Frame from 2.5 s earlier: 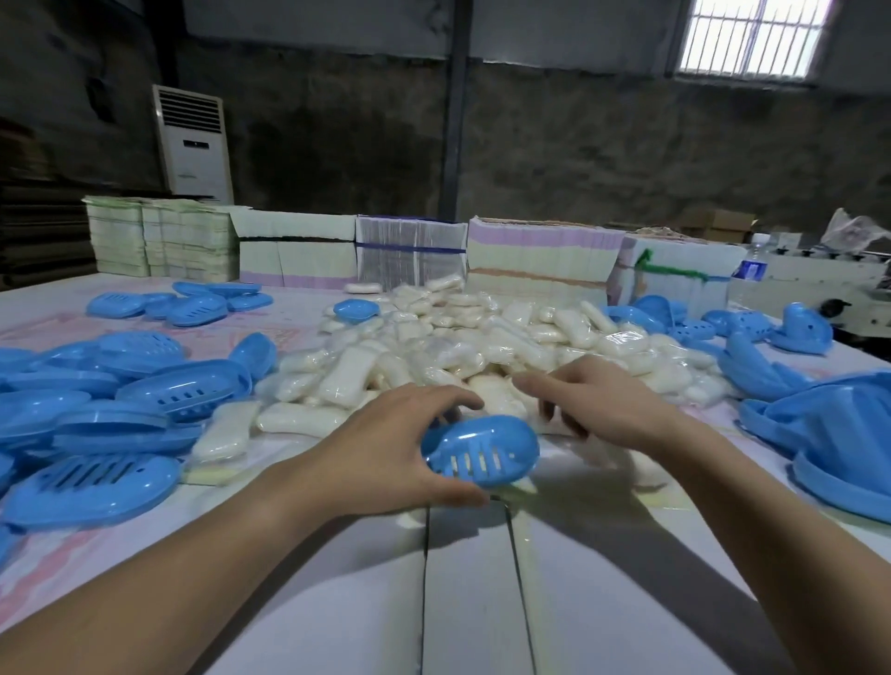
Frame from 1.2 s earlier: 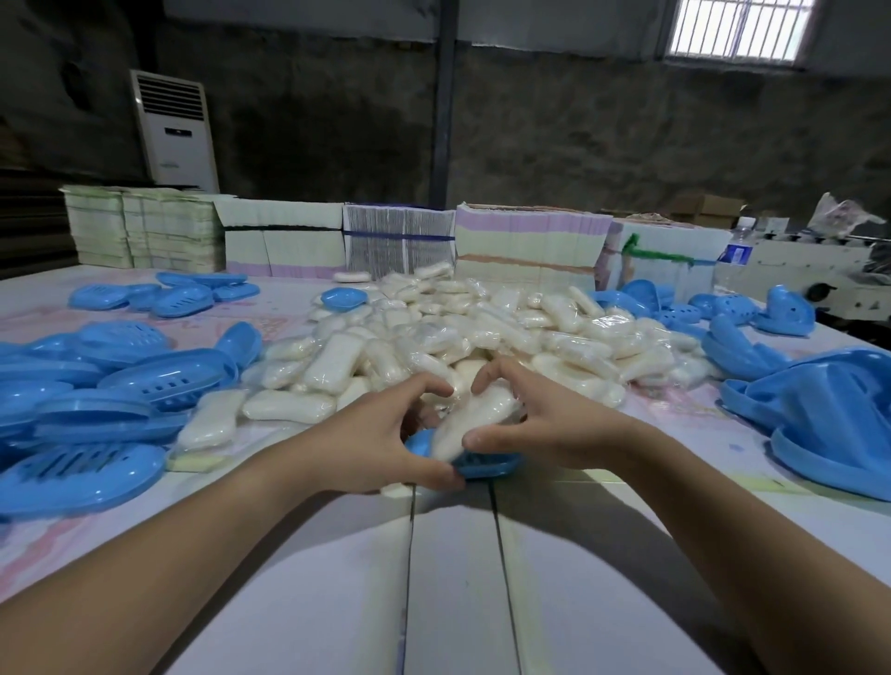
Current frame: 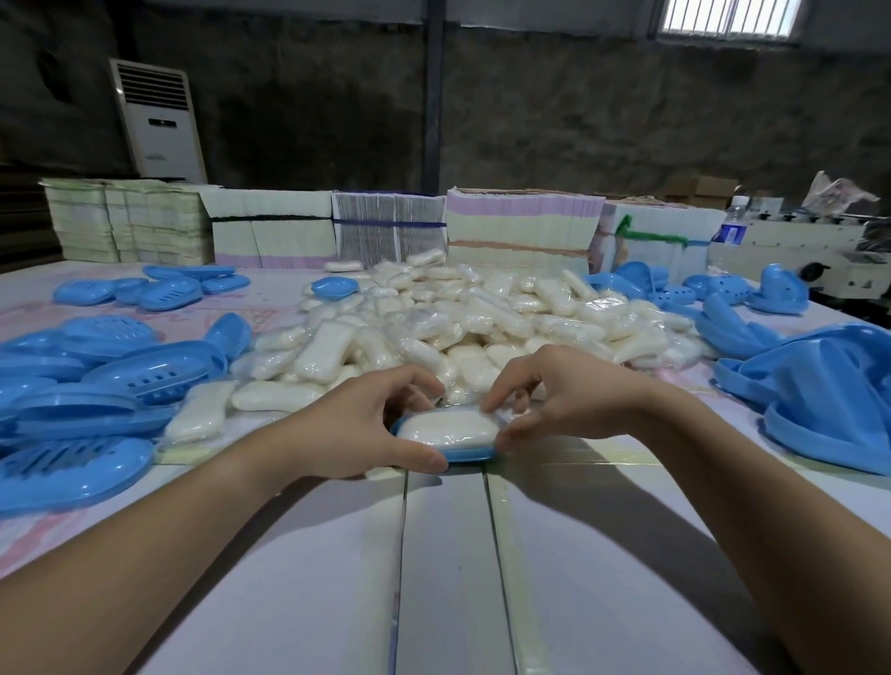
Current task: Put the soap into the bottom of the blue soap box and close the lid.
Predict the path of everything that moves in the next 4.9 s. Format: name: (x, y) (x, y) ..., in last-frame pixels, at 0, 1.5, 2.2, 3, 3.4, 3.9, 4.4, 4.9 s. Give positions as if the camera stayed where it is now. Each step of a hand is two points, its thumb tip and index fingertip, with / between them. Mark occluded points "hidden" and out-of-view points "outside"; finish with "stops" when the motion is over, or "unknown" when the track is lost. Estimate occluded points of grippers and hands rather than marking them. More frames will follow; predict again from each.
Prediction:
blue slotted soap box bottom: (448, 452) (485, 450) (492, 448) (469, 452) (475, 447) (482, 441) (489, 435) (491, 438)
wrapped white soap bar: (447, 429) (481, 429) (488, 429) (444, 429) hidden hidden hidden hidden
blue soap box lid with heart holes: (816, 390) (816, 390) (703, 311) (499, 424) (491, 428) (487, 429) (487, 408) (489, 413)
left hand: (445, 464)/(447, 392) (477, 462)/(472, 407) (491, 475)/(488, 397) (477, 468)/(475, 383) (487, 478)/(480, 384) (483, 470)/(483, 399) (472, 424)/(457, 421) (474, 458)/(481, 406)
right hand: (490, 439)/(478, 411) (666, 323)/(670, 291) (701, 323)/(660, 293) (528, 453)/(484, 386) (515, 456)/(484, 390) (513, 474)/(479, 391) (513, 442)/(497, 394) (516, 449)/(495, 393)

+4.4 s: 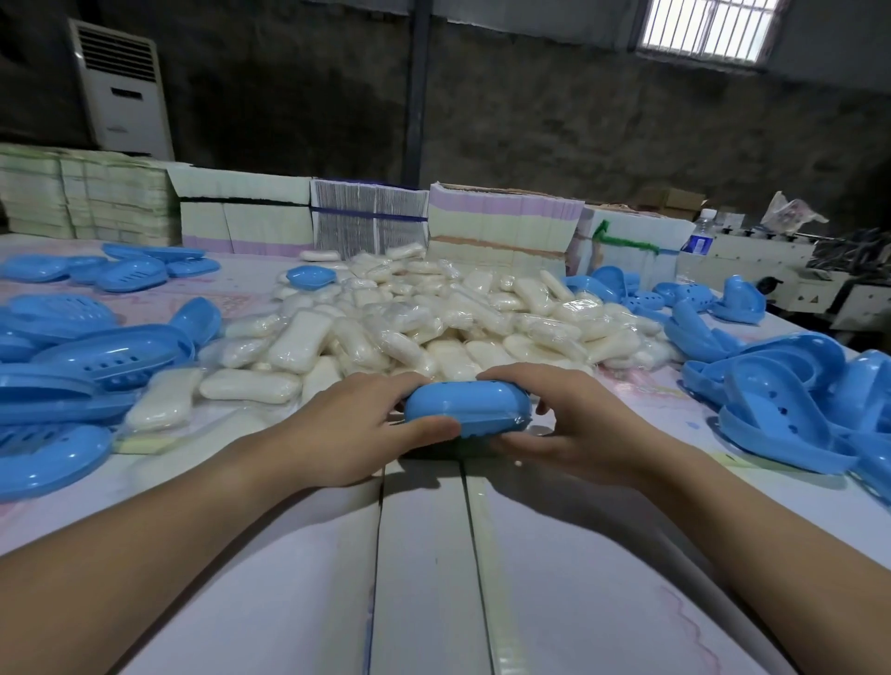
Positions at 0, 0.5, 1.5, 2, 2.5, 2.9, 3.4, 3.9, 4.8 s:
blue slotted soap box bottom: (468, 429) (470, 432) (474, 413) (603, 330) hidden hidden hidden hidden hidden
blue soap box lid with heart holes: (468, 402) (470, 407) (478, 394) (621, 350) outside outside outside outside hidden
left hand: (452, 418)/(436, 415) (452, 452)/(461, 400) (448, 425)/(455, 375) (443, 409)/(455, 341) unknown
right hand: (491, 436)/(476, 388) (494, 444)/(475, 388) (487, 430)/(472, 382) (609, 345)/(588, 317) unknown

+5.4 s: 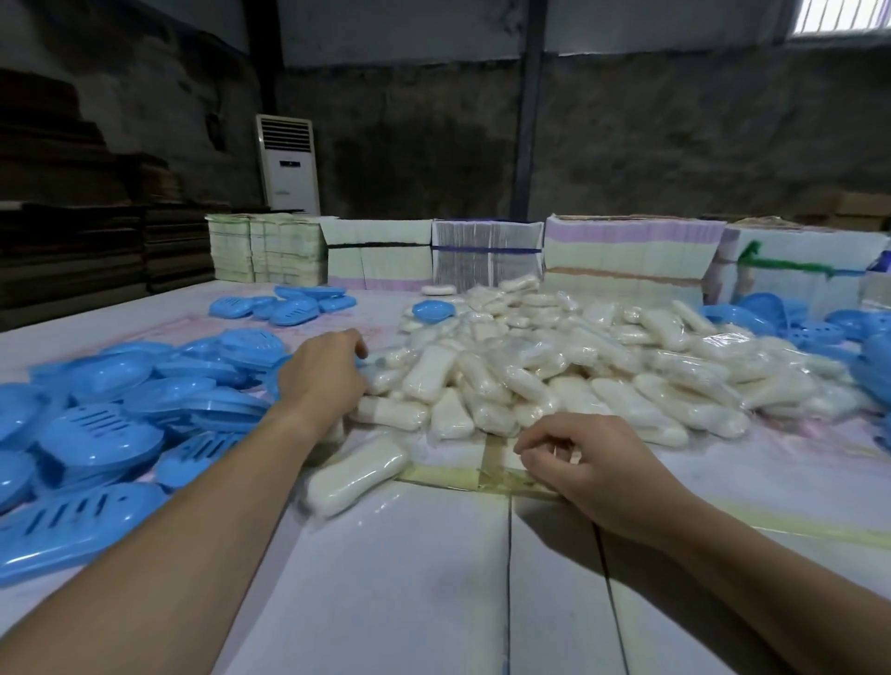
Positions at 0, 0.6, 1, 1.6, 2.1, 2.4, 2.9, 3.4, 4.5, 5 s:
blue slotted soap box bottom: (393, 380) (541, 375) (594, 453) (590, 474) (600, 469) (599, 469) (592, 467) (595, 485) (602, 492) (636, 492)
wrapped white soap bar: hidden hidden hidden hidden (718, 397) (726, 395) (621, 390) (574, 457) (585, 463) (595, 464)
left hand: (343, 366)/(361, 350) (518, 412)/(534, 417) (556, 478)/(550, 490) (556, 512)/(566, 454) (573, 502)/(568, 446) (572, 500)/(567, 445) (569, 498)/(559, 423) (566, 501)/(556, 445) (556, 497)/(565, 436) (565, 503)/(578, 434)
right hand: (524, 454)/(514, 461) (602, 363)/(597, 357) (610, 430)/(588, 415) (682, 394)/(690, 348) (704, 368)/(700, 353) (734, 352)/(720, 349) (664, 352)/(678, 331) (622, 425)/(601, 428) (636, 421)/(627, 417) outside

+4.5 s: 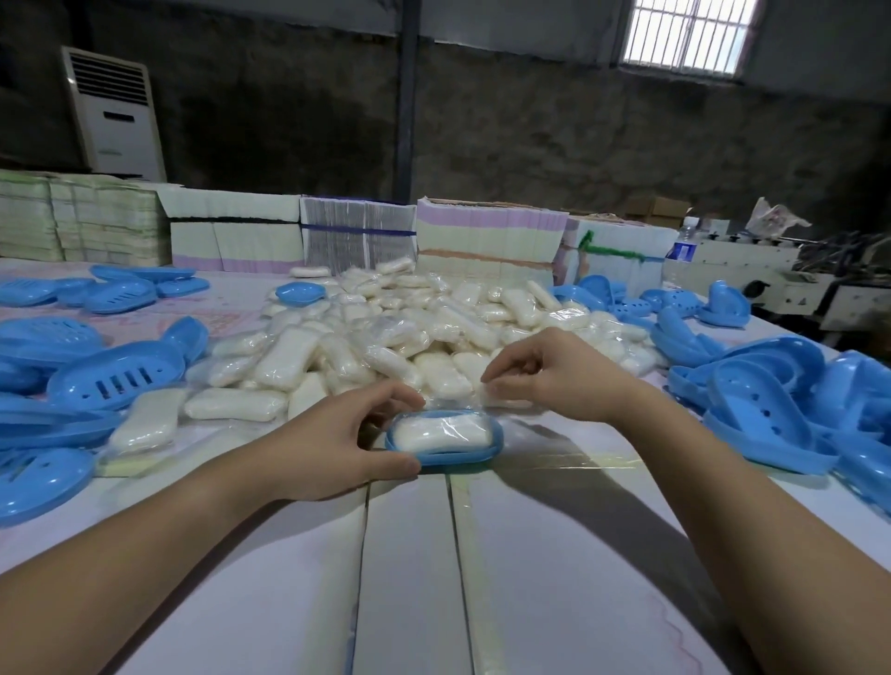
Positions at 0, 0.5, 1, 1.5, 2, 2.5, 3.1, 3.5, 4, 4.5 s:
blue slotted soap box bottom: (445, 455) (452, 454) (450, 454) (444, 455) (436, 458) (475, 455) (460, 457) (450, 458) hidden hidden
wrapped white soap bar: (443, 431) (449, 431) (448, 432) (441, 433) (433, 434) (430, 439) (426, 444) (423, 449) hidden hidden
blue soap box lid with heart holes: (752, 401) (731, 364) (711, 330) (559, 390) (502, 400) (442, 427) (451, 433) (462, 420) (457, 431) (457, 436)
left hand: (416, 468)/(425, 408) (420, 471)/(435, 405) (424, 469)/(426, 401) (418, 465)/(433, 411) (430, 468)/(432, 409) (451, 459)/(447, 390) (448, 478)/(458, 389) (442, 473)/(444, 385) (423, 474)/(441, 391) (431, 482)/(444, 398)
right hand: (487, 388)/(480, 385) (678, 355)/(678, 330) (625, 362)/(599, 330) (523, 351)/(542, 301) (525, 356)/(535, 330) (478, 419)/(466, 383) (468, 465)/(446, 391) (479, 448)/(467, 382) (476, 462)/(465, 395) (480, 467)/(467, 405)

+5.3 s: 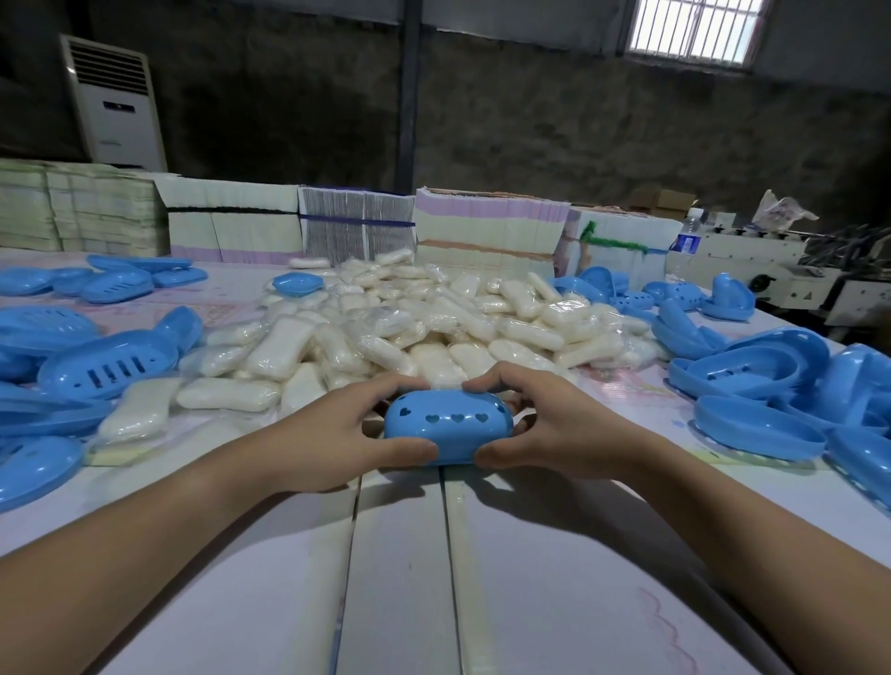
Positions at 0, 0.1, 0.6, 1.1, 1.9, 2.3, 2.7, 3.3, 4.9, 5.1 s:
blue soap box lid with heart holes: (448, 426) (448, 427) (441, 430) (439, 432) (440, 435) (448, 432) (515, 353) hidden outside outside
left hand: (435, 445)/(442, 389) (434, 445)/(440, 388) (423, 456)/(432, 394) (423, 461)/(430, 402) (416, 442)/(429, 408) (435, 471)/(444, 392) (432, 474)/(439, 401) unknown
right hand: (475, 454)/(463, 391) (478, 458)/(463, 390) (481, 464)/(460, 398) (476, 461)/(452, 398) (470, 470)/(443, 395) (449, 474)/(421, 392) (508, 392)/(508, 332) unknown

